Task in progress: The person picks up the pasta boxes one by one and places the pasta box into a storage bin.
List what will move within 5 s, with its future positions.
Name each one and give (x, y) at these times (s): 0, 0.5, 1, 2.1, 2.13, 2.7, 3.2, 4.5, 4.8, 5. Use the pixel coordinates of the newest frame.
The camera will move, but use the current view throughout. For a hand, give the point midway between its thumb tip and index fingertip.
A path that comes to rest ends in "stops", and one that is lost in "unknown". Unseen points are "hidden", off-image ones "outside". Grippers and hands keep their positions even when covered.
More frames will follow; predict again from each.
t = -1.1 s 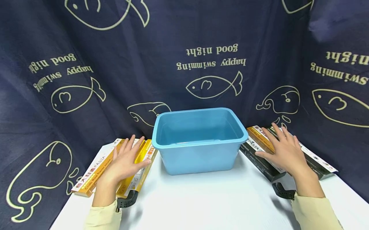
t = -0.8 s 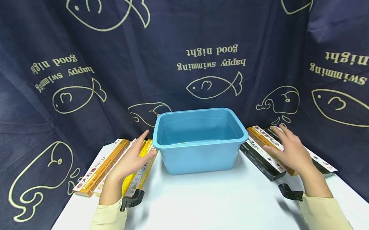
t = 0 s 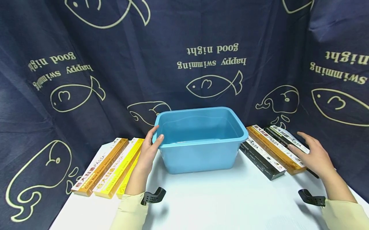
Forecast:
black and white pasta box: (295, 146) (295, 146) (295, 146) (297, 149) (297, 149) (298, 147) (300, 145) (300, 134) (298, 128) (294, 123)
right hand: (298, 138) (305, 142) (316, 152) (320, 165) (320, 165) (323, 161) (323, 153) (327, 138) (329, 133) (330, 128)

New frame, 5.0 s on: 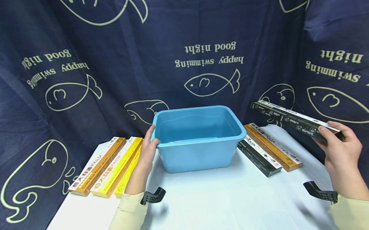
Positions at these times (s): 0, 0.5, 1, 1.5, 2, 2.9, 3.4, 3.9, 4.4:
black and white pasta box: (293, 120) (280, 112) (260, 112) (241, 116) (229, 121) (214, 129) (205, 133) (206, 136) (204, 136)
right hand: (324, 125) (317, 117) (298, 113) (276, 112) (262, 113) (239, 117) (228, 120) (221, 122) (218, 122)

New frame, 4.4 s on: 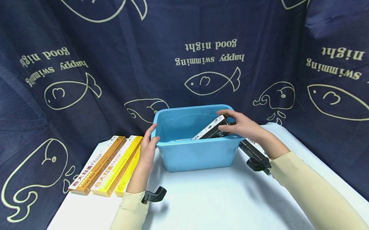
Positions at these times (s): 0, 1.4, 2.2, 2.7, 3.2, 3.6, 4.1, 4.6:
right hand: (218, 121) (217, 129) (217, 129) (225, 126) (238, 124) (248, 126) (259, 130) (268, 136)

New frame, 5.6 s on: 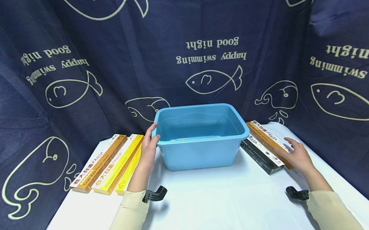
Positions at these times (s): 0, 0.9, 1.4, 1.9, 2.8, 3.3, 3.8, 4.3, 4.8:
orange and white pasta box: (273, 142) (273, 142) (273, 142) (273, 142) (272, 138) (271, 131) (267, 123) (263, 116) (255, 112)
right hand: (283, 144) (285, 150) (286, 152) (288, 152) (290, 147) (289, 140) (286, 132) (283, 126) (276, 121)

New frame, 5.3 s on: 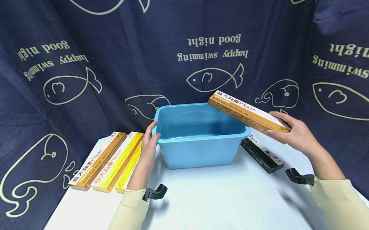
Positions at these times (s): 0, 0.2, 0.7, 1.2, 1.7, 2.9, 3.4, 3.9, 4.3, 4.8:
orange and white pasta box: (250, 113) (247, 115) (246, 117) (247, 116) (246, 115) (225, 112) (213, 114) (202, 118) (199, 120) (198, 124)
right hand: (270, 122) (268, 123) (266, 123) (275, 117) (279, 112) (255, 100) (239, 99) (224, 100) (218, 103) (214, 107)

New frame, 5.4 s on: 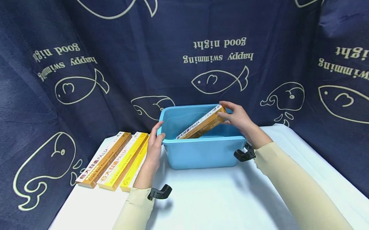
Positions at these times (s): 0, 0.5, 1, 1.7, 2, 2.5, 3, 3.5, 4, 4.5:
orange and white pasta box: (200, 124) (199, 124) (198, 126) (200, 136) stops
right hand: (221, 108) (223, 112) (224, 112) (223, 110) (224, 107) (227, 103) (235, 104) (247, 107) (256, 112) (264, 118)

